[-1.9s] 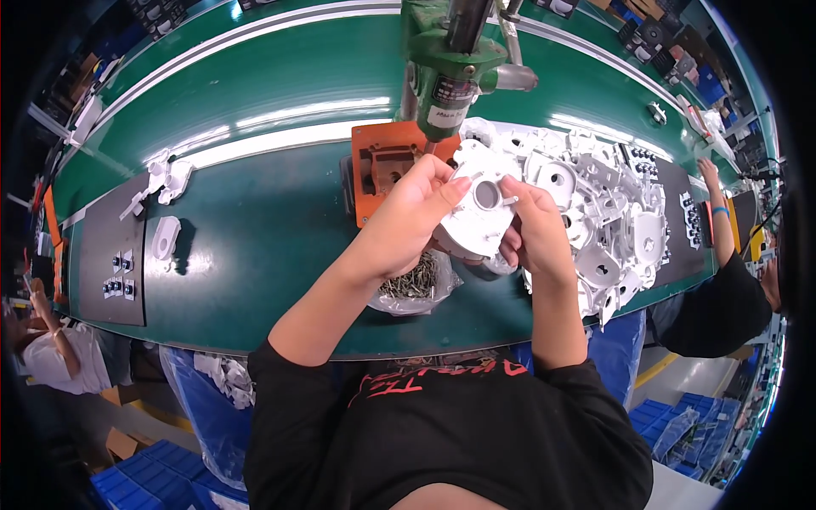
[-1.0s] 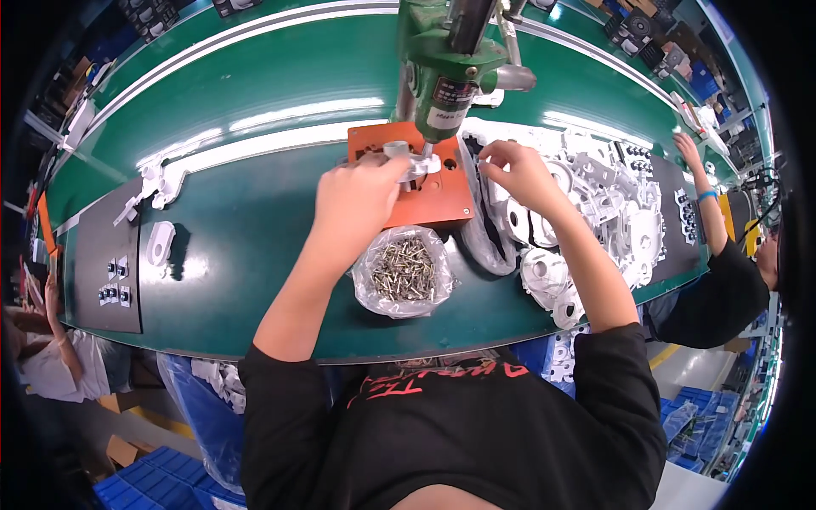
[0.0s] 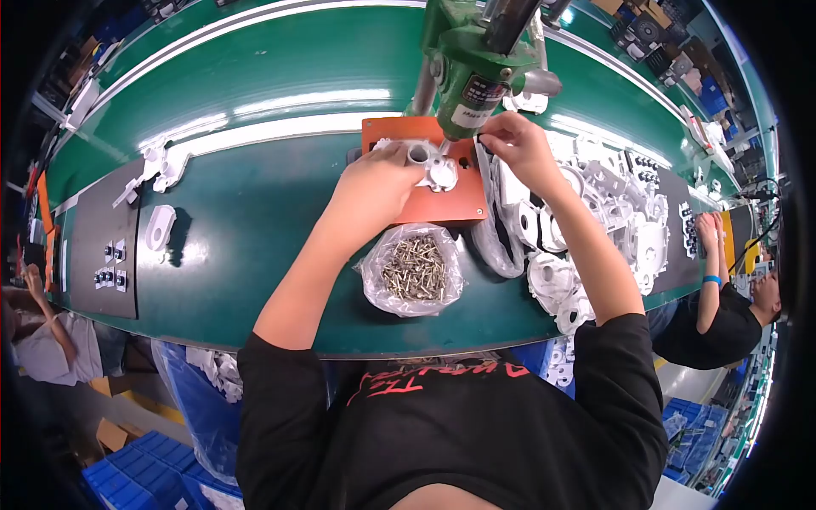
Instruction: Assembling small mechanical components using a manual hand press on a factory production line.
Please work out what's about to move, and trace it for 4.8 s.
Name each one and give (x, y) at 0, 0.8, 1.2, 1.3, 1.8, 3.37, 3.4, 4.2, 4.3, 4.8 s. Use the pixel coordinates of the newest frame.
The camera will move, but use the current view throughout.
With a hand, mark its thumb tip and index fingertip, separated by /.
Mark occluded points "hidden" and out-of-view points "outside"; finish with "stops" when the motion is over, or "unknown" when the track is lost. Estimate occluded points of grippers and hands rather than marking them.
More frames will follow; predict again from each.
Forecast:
small metal pin: hidden hidden hidden hidden hidden hidden hidden hidden (416, 239) (444, 197)
right hand: (484, 139)/(481, 129) (447, 167)/(448, 159) (449, 168)/(450, 162) (448, 168)/(450, 162) (447, 173)/(445, 162) (446, 196)/(446, 187) (446, 196)/(446, 187) (429, 248)/(426, 239) (429, 241)/(428, 233) (463, 201)/(452, 196)

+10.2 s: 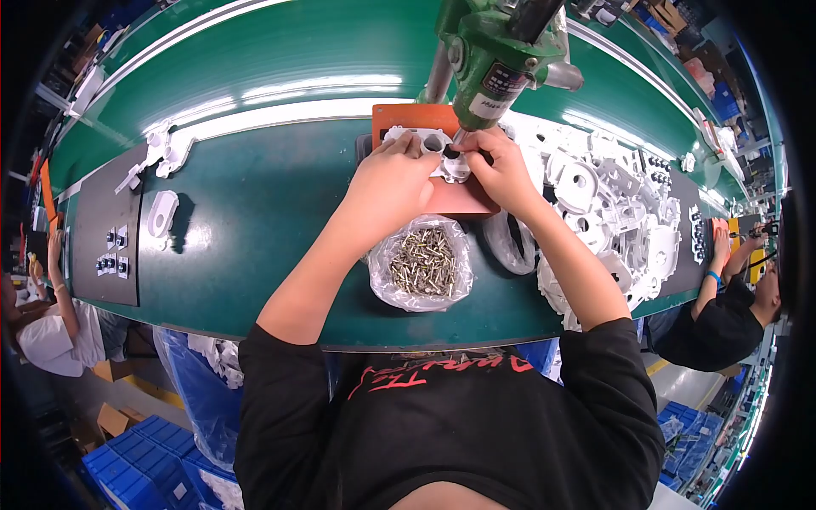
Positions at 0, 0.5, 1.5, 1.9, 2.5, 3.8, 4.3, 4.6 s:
white plastic housing with round collar: (432, 153) (434, 155) (430, 152) (409, 151) (424, 152) (455, 157) (442, 155) (470, 190)
small black disc: (451, 152) (451, 152) (451, 152) (451, 152) (451, 152) (447, 130) (431, 105) (473, 153)
small metal pin: (454, 148) (455, 148) (446, 150) (446, 150) (446, 150) hidden (435, 105) (474, 156)
metal hand press lever: (564, 31) (564, 31) (564, 31) (565, 27) (590, 158) (566, 15) (565, 31) (565, 31)
left hand: (420, 176)/(424, 160) (420, 178)/(424, 162) (418, 178)/(420, 163) (421, 179)/(427, 164) (416, 180)/(422, 170) (443, 150)/(435, 108) (443, 163)/(438, 76) (479, 233)/(480, 131)
right hand: (471, 152)/(464, 147) (471, 151)/(466, 147) (583, 63)/(570, 50) outside (579, 352)/(605, 326) outside (598, 167)/(601, 109) (496, 227)/(505, 115)

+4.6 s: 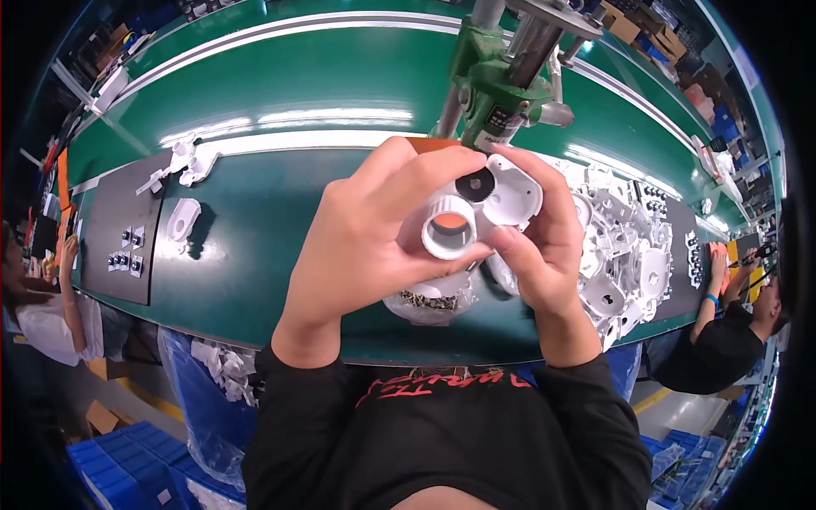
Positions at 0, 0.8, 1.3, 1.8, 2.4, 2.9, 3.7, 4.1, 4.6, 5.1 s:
white plastic housing with round collar: (472, 210) (443, 153) (490, 144) (388, 87) (378, 75) (378, 75) (378, 75) (378, 75) hidden hidden
white plastic cover with hole: (184, 219) (184, 219) (184, 219) (184, 219) (186, 217) (258, 228) (470, 316) (539, 258) (449, 199) (447, 192)
white plastic housing with round collar: (605, 296) (605, 296) (605, 296) (605, 296) (598, 297) (593, 328) (493, 307) (547, 247) (422, 178) (426, 178)
left hand: (477, 243)/(478, 160) (427, 124)/(452, 120) (389, 110)/(404, 98) (325, 110)/(314, 94) (190, 221)/(170, 210) (236, 212)/(243, 193) (486, 258)/(485, 256) (496, 270)/(497, 224) (407, 196)/(406, 180) (411, 197)/(419, 187)
right hand: (491, 236)/(498, 148) (543, 188)/(527, 121) (617, 224)/(606, 166) (577, 346)/(592, 315) (566, 339)/(585, 295) (590, 357)/(589, 304) (466, 339)/(480, 270) (569, 276)/(556, 207) (519, 278)/(508, 251) (518, 284)/(508, 268)

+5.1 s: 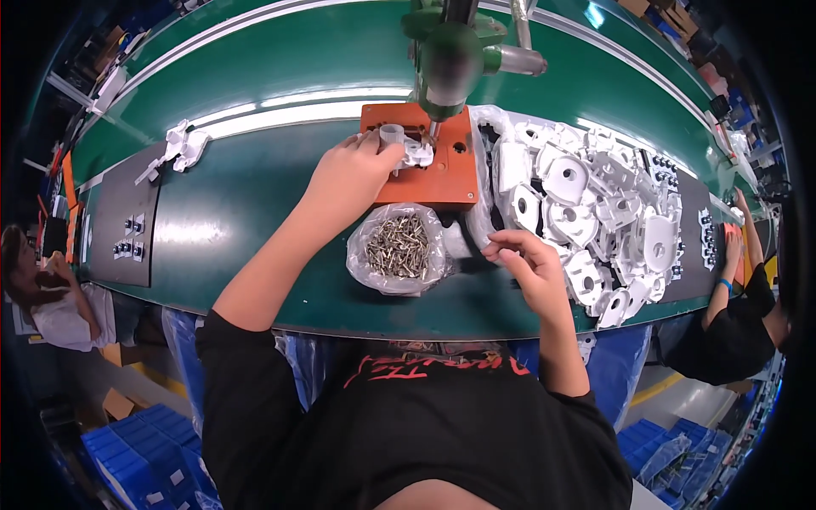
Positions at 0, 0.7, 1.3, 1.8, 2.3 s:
white plastic cover with hole: (405, 152) (421, 145) (420, 148) (419, 150) (413, 151)
white plastic housing with round collar: (395, 142) (412, 138) (410, 144) (419, 144) (418, 145)
left hand: (382, 162)/(389, 151) (409, 163)/(407, 141) (399, 166)/(401, 156) (406, 175)/(407, 161) (385, 166)/(399, 139)
right hand: (501, 252)/(491, 236) (505, 178)/(503, 164) (487, 140)/(481, 138) (490, 144)/(487, 131) (475, 113)/(473, 107)

